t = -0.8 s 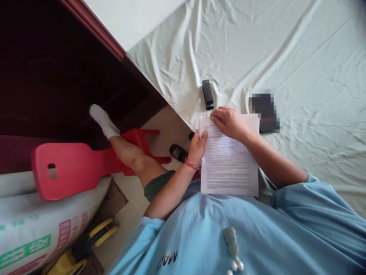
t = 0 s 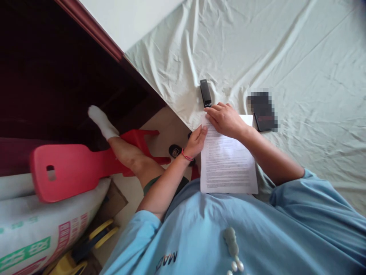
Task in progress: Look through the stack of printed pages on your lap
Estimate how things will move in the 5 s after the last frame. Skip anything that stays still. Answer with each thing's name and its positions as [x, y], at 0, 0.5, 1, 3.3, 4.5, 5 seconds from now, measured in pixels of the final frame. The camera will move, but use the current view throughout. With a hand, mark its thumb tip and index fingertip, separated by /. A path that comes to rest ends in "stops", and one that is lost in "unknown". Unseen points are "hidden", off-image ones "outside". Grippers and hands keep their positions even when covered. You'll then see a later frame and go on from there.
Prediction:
stack of printed white pages: [228, 155] [228, 155] [229, 144] [230, 147] [224, 151] [225, 150]
left hand: [210, 124]/[211, 131] [210, 120]/[210, 127] [209, 120]/[208, 120] [207, 131]/[207, 135] [206, 144]/[211, 148] [200, 141]/[210, 144]
right hand: [207, 117]/[204, 117] [212, 114]/[212, 120] [213, 105]/[214, 111] [230, 110]/[227, 103] [227, 120]/[223, 122] [228, 119]/[223, 121]

